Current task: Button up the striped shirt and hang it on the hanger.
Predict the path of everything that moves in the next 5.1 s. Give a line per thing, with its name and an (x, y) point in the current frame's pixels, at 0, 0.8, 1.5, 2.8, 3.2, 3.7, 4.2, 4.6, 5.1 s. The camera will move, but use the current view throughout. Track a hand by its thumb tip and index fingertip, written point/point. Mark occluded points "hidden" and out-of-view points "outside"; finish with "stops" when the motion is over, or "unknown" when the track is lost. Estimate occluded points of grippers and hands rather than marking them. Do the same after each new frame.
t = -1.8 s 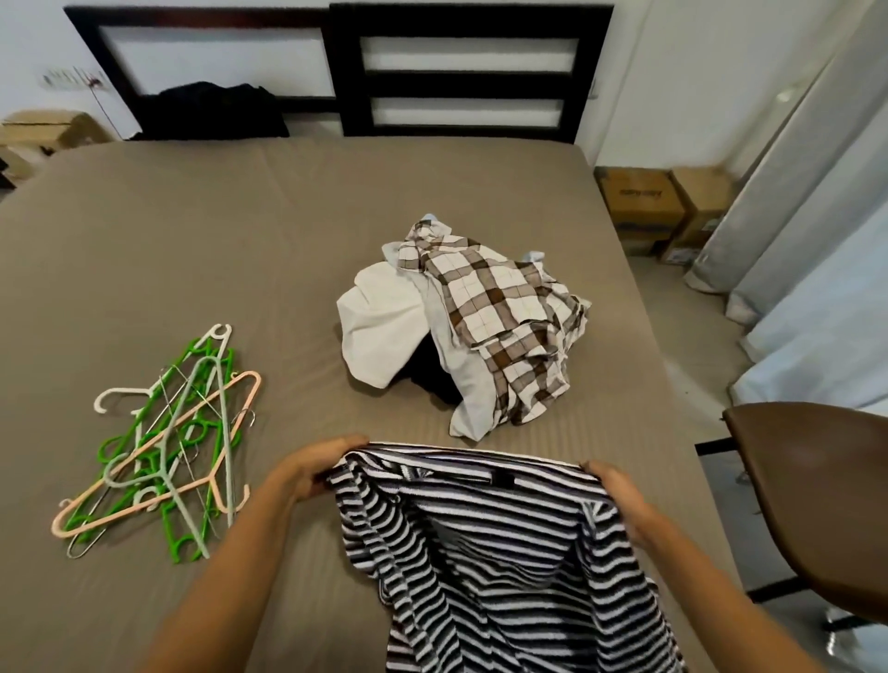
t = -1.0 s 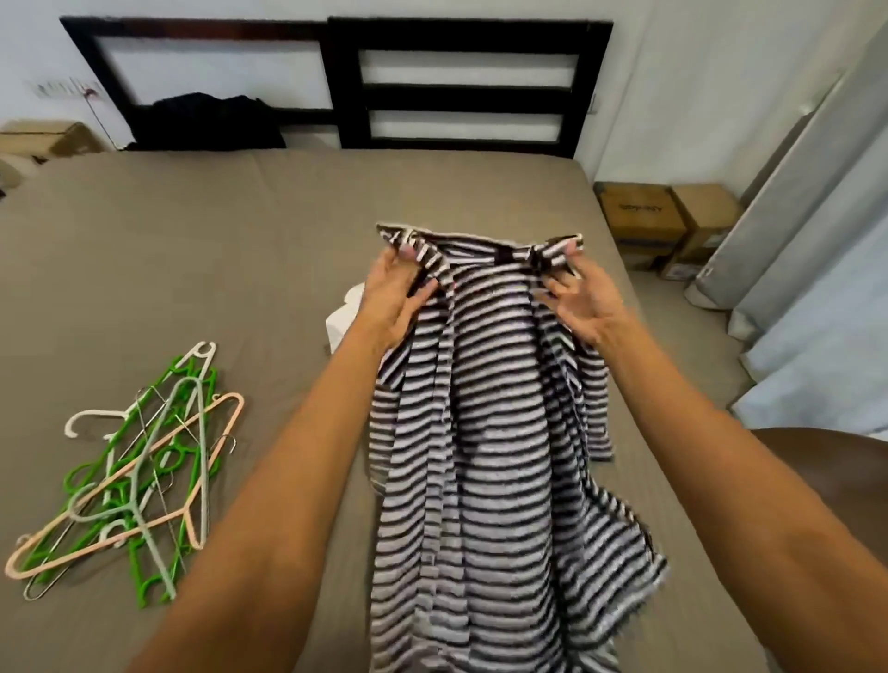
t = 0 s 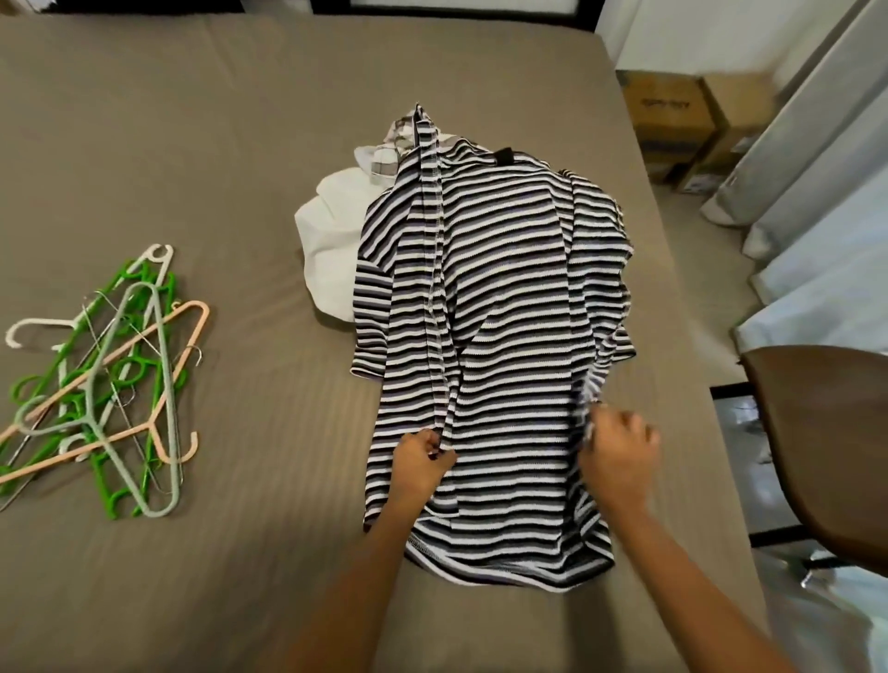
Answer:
black and white striped shirt: (499, 368) (489, 364) (487, 367) (488, 364) (486, 368) (505, 381) (517, 395) (516, 399) (507, 393)
left hand: (451, 454)/(440, 456) (425, 470)/(436, 454) (470, 463)/(467, 474) (476, 479)/(461, 482) (477, 484)/(472, 491) (508, 494)/(515, 488) (527, 510)/(521, 502) (522, 508)/(525, 500) (504, 487)/(492, 469)
right hand: (597, 431)/(598, 414) (483, 439)/(509, 445) (477, 498)/(475, 476) (533, 489)/(531, 500) (517, 497)/(522, 506) (515, 494)/(523, 496) (530, 514)/(531, 515) (542, 517)/(539, 519) (513, 511)/(523, 525)

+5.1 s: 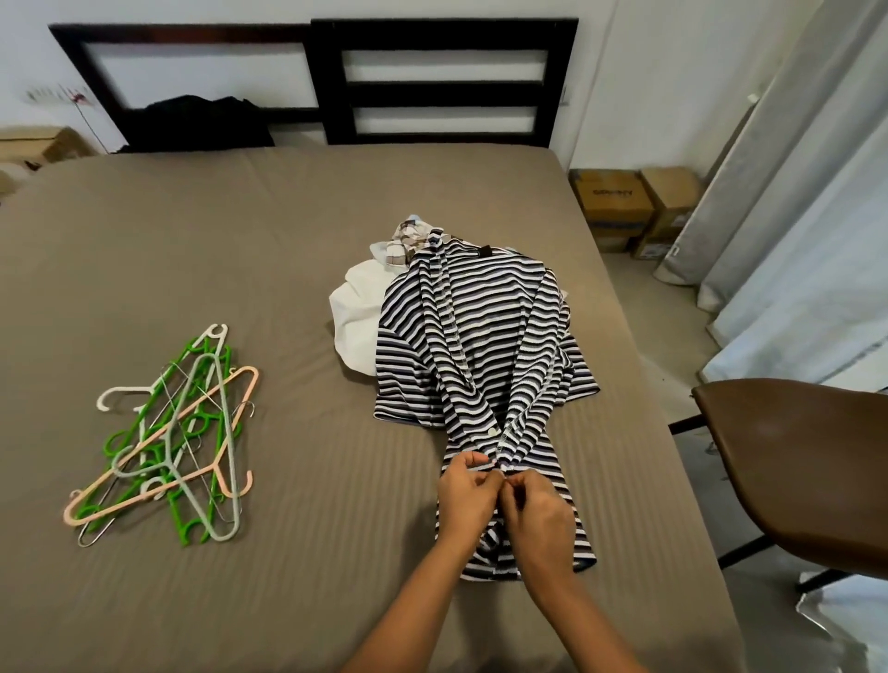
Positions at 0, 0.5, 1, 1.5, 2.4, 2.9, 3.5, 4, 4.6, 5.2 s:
left hand: (497, 474)/(488, 461) (488, 447)/(476, 450) (496, 436)/(497, 430) (484, 427)/(472, 434) (493, 426)/(481, 440) (502, 434)/(493, 441) (500, 439)/(496, 441) (499, 421)/(503, 439) (504, 423)/(508, 433) (498, 386)/(493, 389)
right hand: (503, 485)/(511, 494) (504, 490)/(507, 490) (505, 432)/(503, 440) (518, 426)/(519, 428) (536, 418)/(531, 416) (511, 431)/(512, 423) (507, 442)/(504, 435) (507, 427)/(508, 437) (504, 407)/(504, 404) (536, 388)/(546, 374)

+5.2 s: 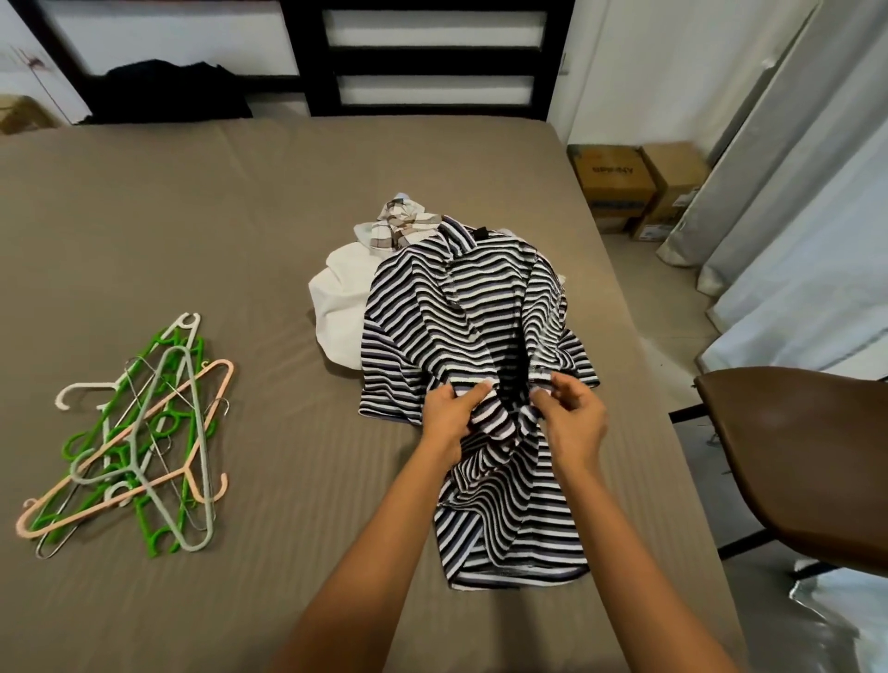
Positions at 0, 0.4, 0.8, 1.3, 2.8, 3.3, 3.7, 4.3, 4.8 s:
left hand: (493, 386)/(487, 388) (498, 384)/(479, 405) (498, 393)/(479, 410) (501, 391)/(465, 408) (501, 392)/(466, 406) (492, 391)/(463, 405) (497, 384)/(472, 405) (480, 389)/(474, 377) (477, 341)/(447, 361)
right hand: (535, 389)/(546, 373) (510, 394)/(505, 389) (507, 400)/(505, 381) (508, 400)/(505, 389) (507, 399)/(503, 391) (506, 398)/(494, 390) (491, 395)/(492, 397) (485, 399)/(486, 403) (484, 384)/(493, 376)

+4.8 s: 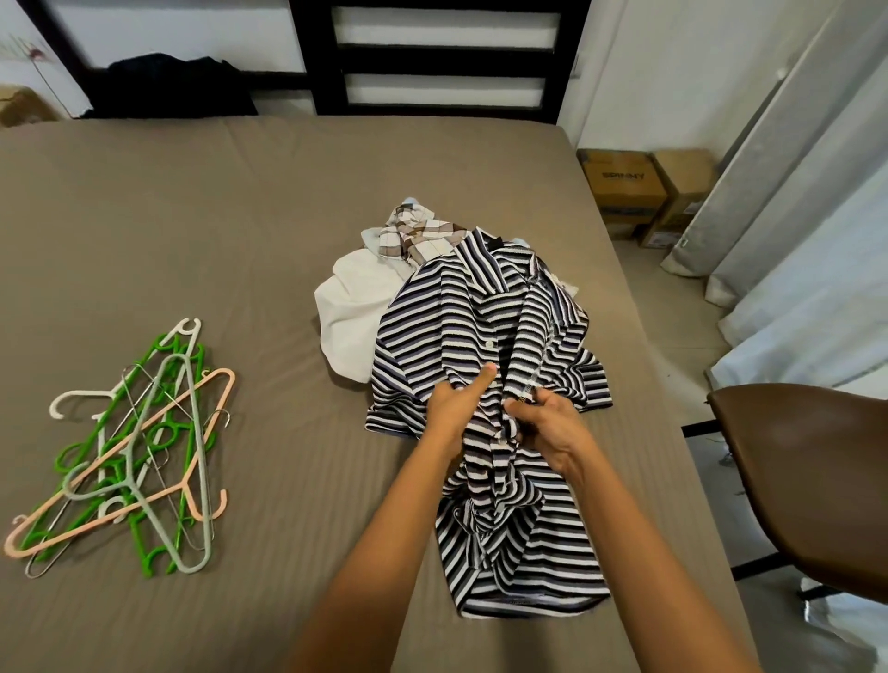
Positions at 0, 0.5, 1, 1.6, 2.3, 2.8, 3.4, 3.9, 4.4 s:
black and white striped shirt: (502, 419) (512, 424) (507, 425) (508, 426) (504, 418) (507, 418) (511, 428) (519, 436) (518, 442)
left hand: (493, 364)/(460, 382) (513, 376)/(485, 382) (513, 388)/(488, 410) (510, 394)/(482, 410) (512, 384)/(498, 398) (502, 385)/(494, 406) (474, 358)/(450, 356) (511, 398)/(506, 396) (480, 393)/(468, 389)
right hand: (500, 410)/(510, 401) (557, 376)/(560, 371) (517, 394)/(511, 389) (515, 403)/(514, 390) (517, 393)/(511, 388) (520, 392)/(511, 394) (498, 394)/(510, 387) (530, 413)/(532, 406) (565, 413)/(575, 409)

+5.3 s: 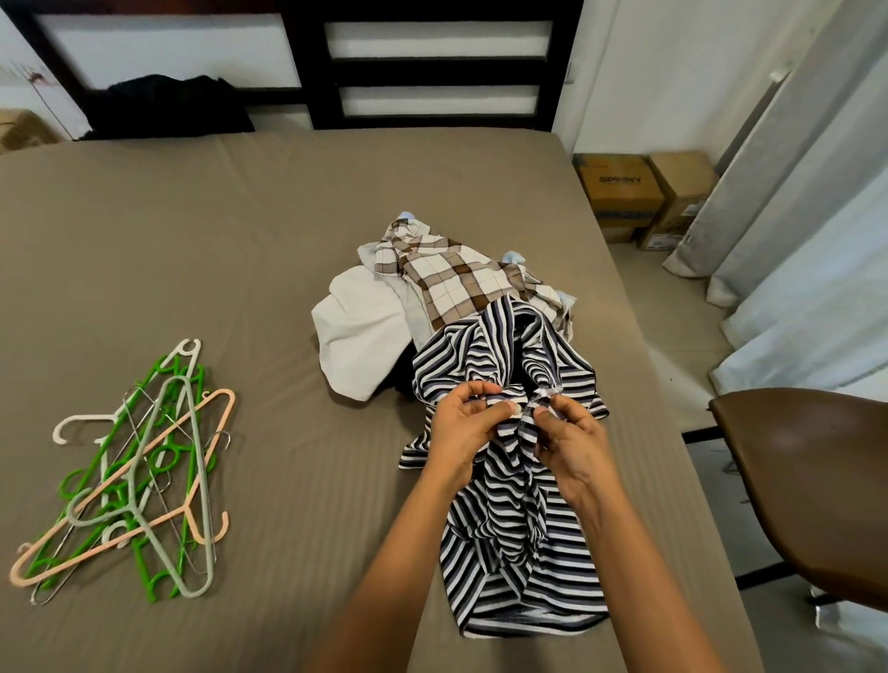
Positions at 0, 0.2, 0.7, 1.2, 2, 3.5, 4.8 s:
left hand: (518, 407)/(504, 391) (517, 405)/(502, 389) (520, 402)/(503, 389) (517, 406)/(501, 391) (524, 405)/(525, 385) (524, 406)/(539, 396) (522, 410)/(526, 394)

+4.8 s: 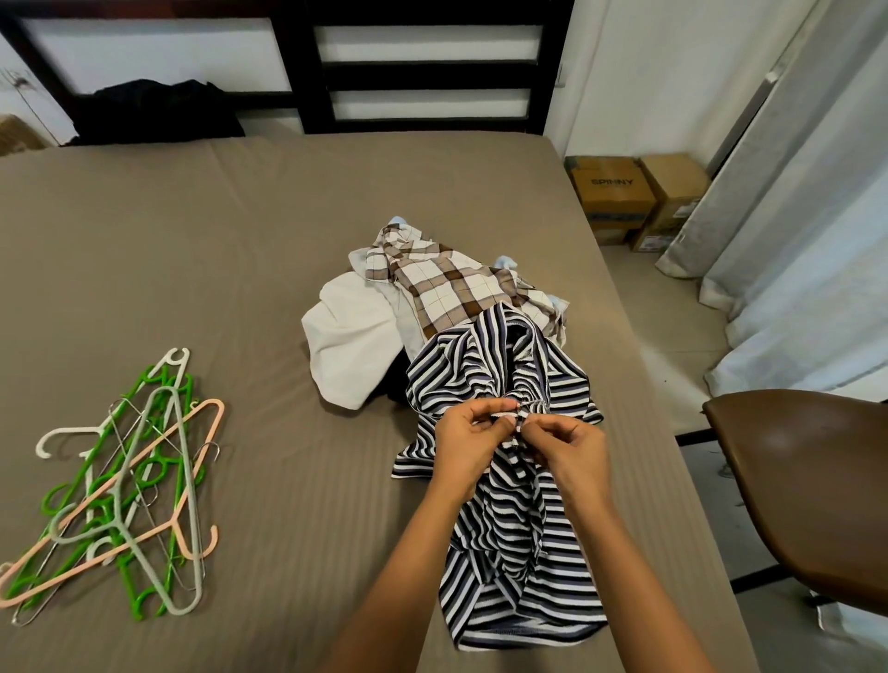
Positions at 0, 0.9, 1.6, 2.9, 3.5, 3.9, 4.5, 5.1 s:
black and white striped shirt: (511, 475) (512, 479) (505, 492) (511, 486) (506, 485) (483, 438) (443, 427) (443, 427)
pale gray-green plastic hanger: (140, 500) (140, 500) hidden hidden hidden hidden (98, 493) (131, 446)
left hand: (514, 420)/(517, 403) (504, 435)/(505, 417) (511, 364)/(474, 346) (458, 416)/(433, 388) (391, 361)/(389, 353) (424, 297)/(411, 294) (193, 540)/(159, 540) (193, 531)/(190, 528)
right hand: (520, 425)/(518, 416) (505, 438)/(511, 442) (527, 375)/(512, 367) (606, 356)/(611, 338) (580, 393)/(594, 400) (482, 333)/(520, 293) (326, 526)/(323, 505) (273, 522)/(272, 500)

